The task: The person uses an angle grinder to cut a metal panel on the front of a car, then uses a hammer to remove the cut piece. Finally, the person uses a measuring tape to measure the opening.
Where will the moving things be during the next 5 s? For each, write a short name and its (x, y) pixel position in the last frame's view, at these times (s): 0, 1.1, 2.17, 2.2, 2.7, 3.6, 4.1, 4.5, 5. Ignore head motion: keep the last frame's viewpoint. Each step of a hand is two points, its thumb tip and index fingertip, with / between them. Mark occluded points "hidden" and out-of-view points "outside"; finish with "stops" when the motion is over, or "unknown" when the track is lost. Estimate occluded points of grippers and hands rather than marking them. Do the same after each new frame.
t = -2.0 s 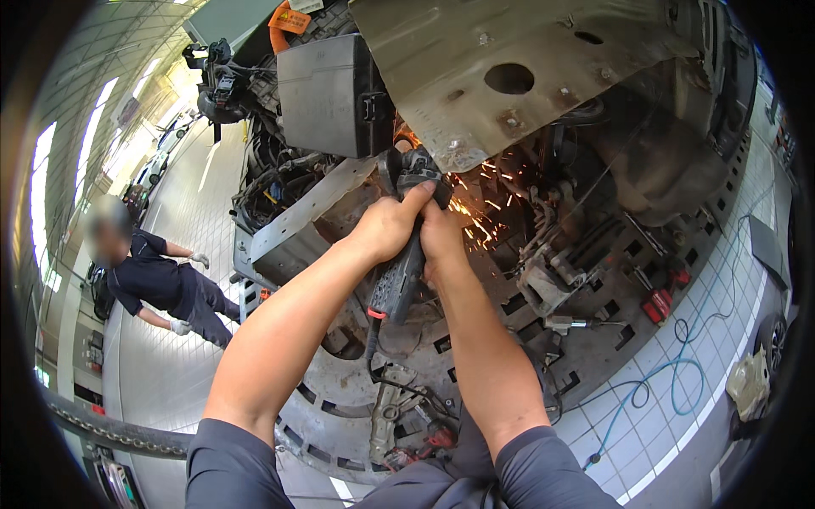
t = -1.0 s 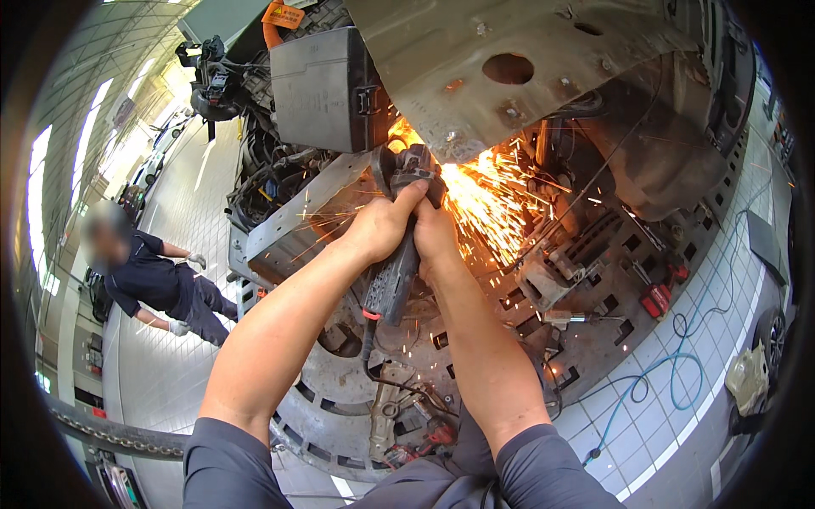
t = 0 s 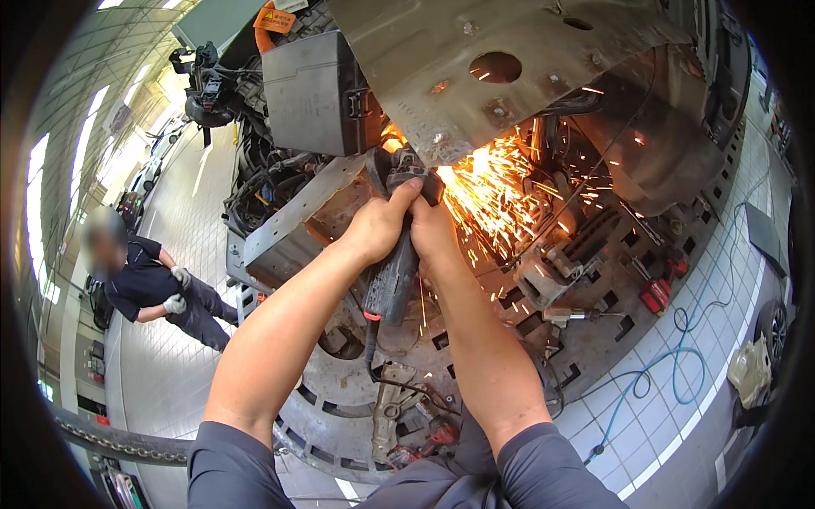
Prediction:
black corded angle grinder: (399, 234) (396, 229) (395, 234) (395, 234) (391, 245) (381, 247) (371, 252) stops
left hand: (413, 183)/(403, 216) (407, 178)/(409, 212) (405, 183)/(409, 213) (404, 185)/(407, 215) (413, 204)/(392, 227) (410, 212)/(385, 230) (399, 220)/(378, 234) stops
right hand: (408, 189)/(393, 205) (407, 184)/(393, 202) (403, 189)/(392, 205) (402, 192)/(391, 207) (406, 204)/(386, 214) (397, 213)/(381, 214) (388, 217)/(371, 221) stops

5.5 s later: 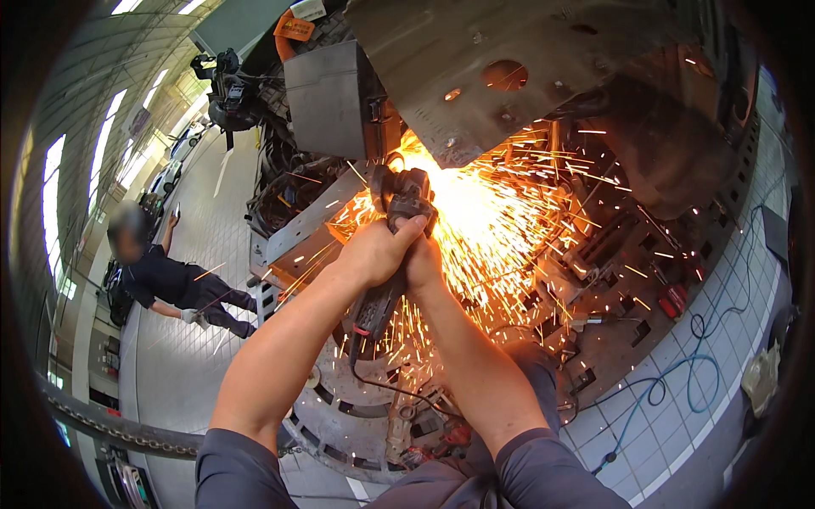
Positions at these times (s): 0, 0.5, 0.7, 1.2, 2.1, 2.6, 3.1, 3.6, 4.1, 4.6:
black corded angle grinder: (395, 252) (396, 251) (397, 249) (399, 248) (405, 244) (409, 246) stops
left hand: (418, 220)/(394, 241) (420, 220)/(395, 239) (421, 219)/(398, 237) (423, 218)/(400, 237) (424, 206)/(408, 230) (425, 204)/(410, 229) (433, 197)/(416, 224) stops
right hand: (407, 219)/(391, 224) (408, 219)/(393, 223) (408, 218)/(394, 222) (411, 216)/(395, 222) (418, 207)/(406, 214) (421, 207)/(407, 219) (428, 199)/(414, 206) (428, 196)/(411, 211) (425, 203)/(408, 220) (429, 196)/(411, 216)

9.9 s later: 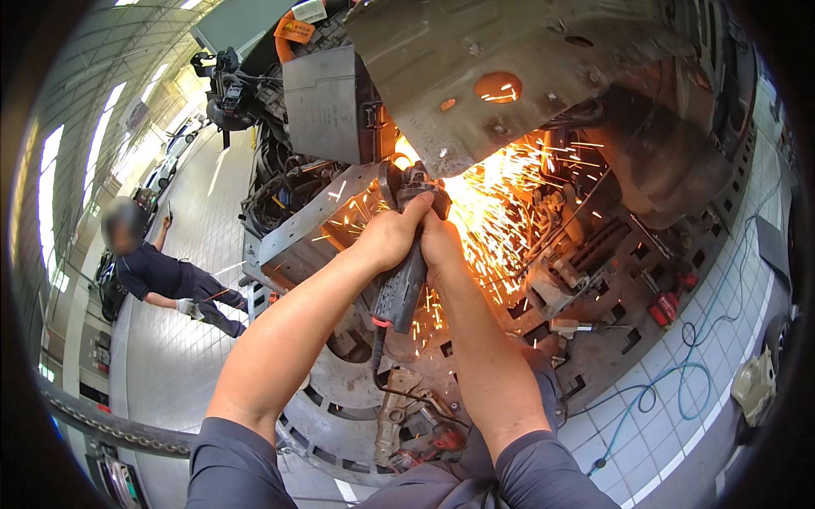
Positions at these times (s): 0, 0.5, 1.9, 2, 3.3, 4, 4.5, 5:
black corded angle grinder: (406, 246) (407, 241) (395, 255) (400, 252) (397, 256) (435, 245) (416, 231) (419, 231)
left hand: (426, 196)/(410, 228) (428, 192)/(408, 225) (413, 206)/(402, 231) (417, 200)/(404, 234) (413, 213)/(392, 241) (456, 195)/(460, 209) (439, 194)/(452, 189) (444, 195)/(455, 193)
right hand: (422, 199)/(404, 214) (422, 197)/(404, 209) (413, 208)/(397, 226) (415, 205)/(398, 224) (412, 216)/(392, 232) (434, 199)/(441, 207) (426, 187)/(432, 187) (433, 191)/(442, 189)

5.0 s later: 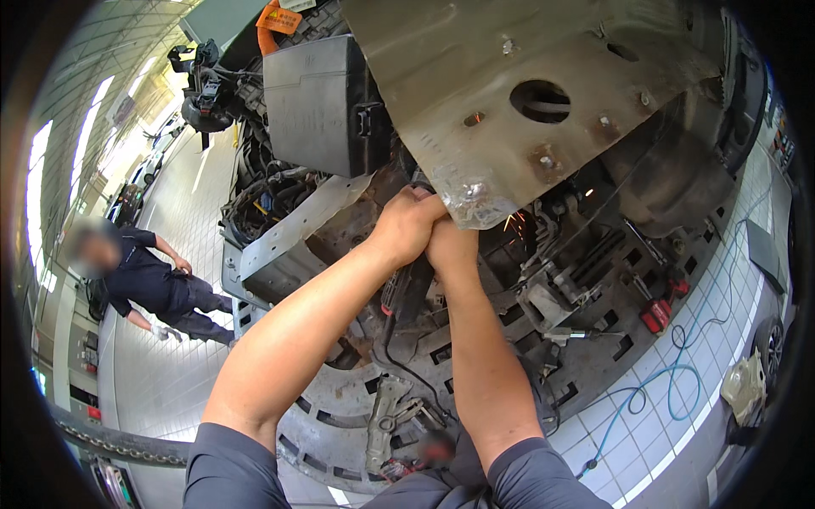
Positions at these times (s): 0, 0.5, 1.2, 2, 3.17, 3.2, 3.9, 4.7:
black corded angle grinder: (413, 246) (411, 242) (416, 235) (421, 229) (420, 244) (418, 245) (427, 235) (445, 253)
left hand: (441, 208)/(453, 205) (438, 209)/(452, 199) (448, 209)/(452, 200) (447, 211)/(456, 201) (450, 206)/(464, 194) (449, 207)/(463, 196) (466, 197)/(466, 192) (472, 177)/(483, 187)
right hand: (428, 201)/(436, 198) (428, 200)/(429, 192) (422, 201)/(423, 193) (427, 205)/(429, 192) (432, 194)/(432, 197) (431, 197)/(430, 200) (438, 192)/(438, 181) (452, 183)/(452, 182)

